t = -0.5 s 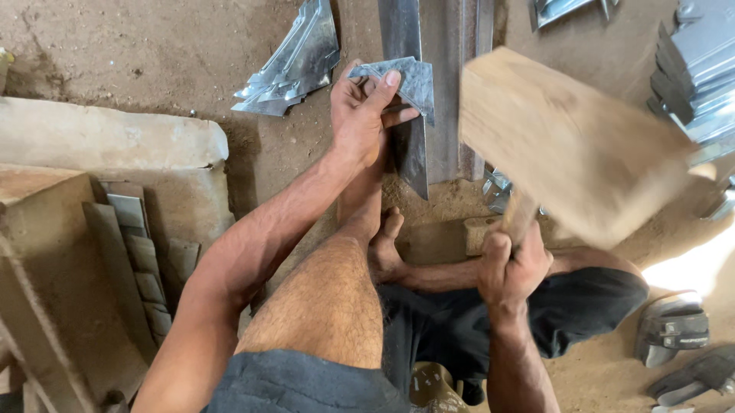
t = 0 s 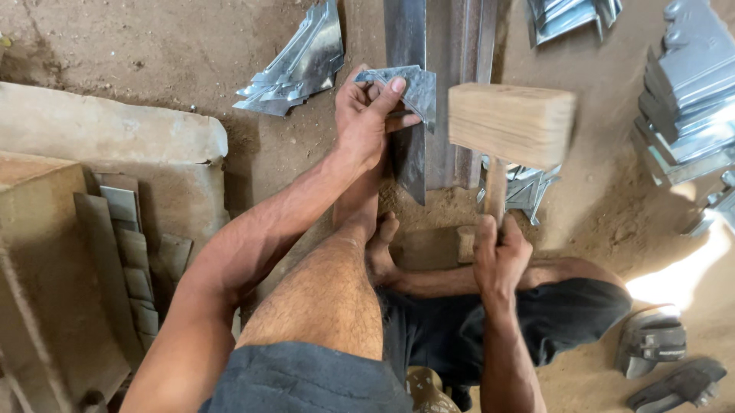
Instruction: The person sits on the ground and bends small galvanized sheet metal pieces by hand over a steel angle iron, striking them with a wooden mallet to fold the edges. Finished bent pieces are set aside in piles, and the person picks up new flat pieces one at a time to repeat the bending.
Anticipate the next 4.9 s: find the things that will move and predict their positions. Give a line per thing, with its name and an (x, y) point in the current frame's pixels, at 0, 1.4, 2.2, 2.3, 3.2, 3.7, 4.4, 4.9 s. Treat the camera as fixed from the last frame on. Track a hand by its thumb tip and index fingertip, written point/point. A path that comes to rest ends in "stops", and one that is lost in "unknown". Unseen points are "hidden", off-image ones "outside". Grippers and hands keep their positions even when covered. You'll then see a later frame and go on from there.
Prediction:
wooden mallet: (508, 132) (711, 158) (656, 131) (512, 93) (624, 164) (559, 137) (438, 227) (444, 208)
small galvanized sheet metal piece: (410, 89) (413, 86) (406, 86) (404, 85) (467, 112) (467, 108) hidden hidden
left hand: (399, 83)/(393, 89) (416, 81)/(399, 54) (415, 91)/(393, 59) (415, 93)/(392, 56) (436, 141)/(441, 134) (431, 142)/(435, 134) (440, 148)/(448, 131) (341, 149)/(336, 144)
right hand: (489, 216)/(489, 237) (632, 280)/(553, 251) (522, 189)/(486, 195) (481, 179)/(461, 201) (528, 225)/(529, 206) (503, 216)/(506, 205) (435, 314)/(449, 295) (580, 268)/(585, 285)

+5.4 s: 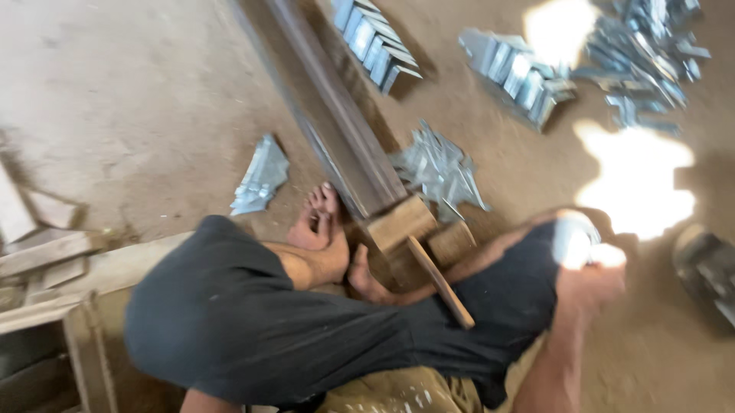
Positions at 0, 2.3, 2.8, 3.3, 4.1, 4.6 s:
wooden mallet: (405, 229) (405, 229) (405, 229) (405, 229) (420, 237) (454, 167)
small galvanized sheet metal piece: (265, 171) (265, 171) (265, 171) (265, 171) (272, 160) (302, 166)
left hand: (336, 211)/(332, 211) (341, 216)/(337, 216) (339, 216)/(335, 215) (336, 210)/(332, 209) (285, 178)/(275, 161) (327, 185)/(325, 173)

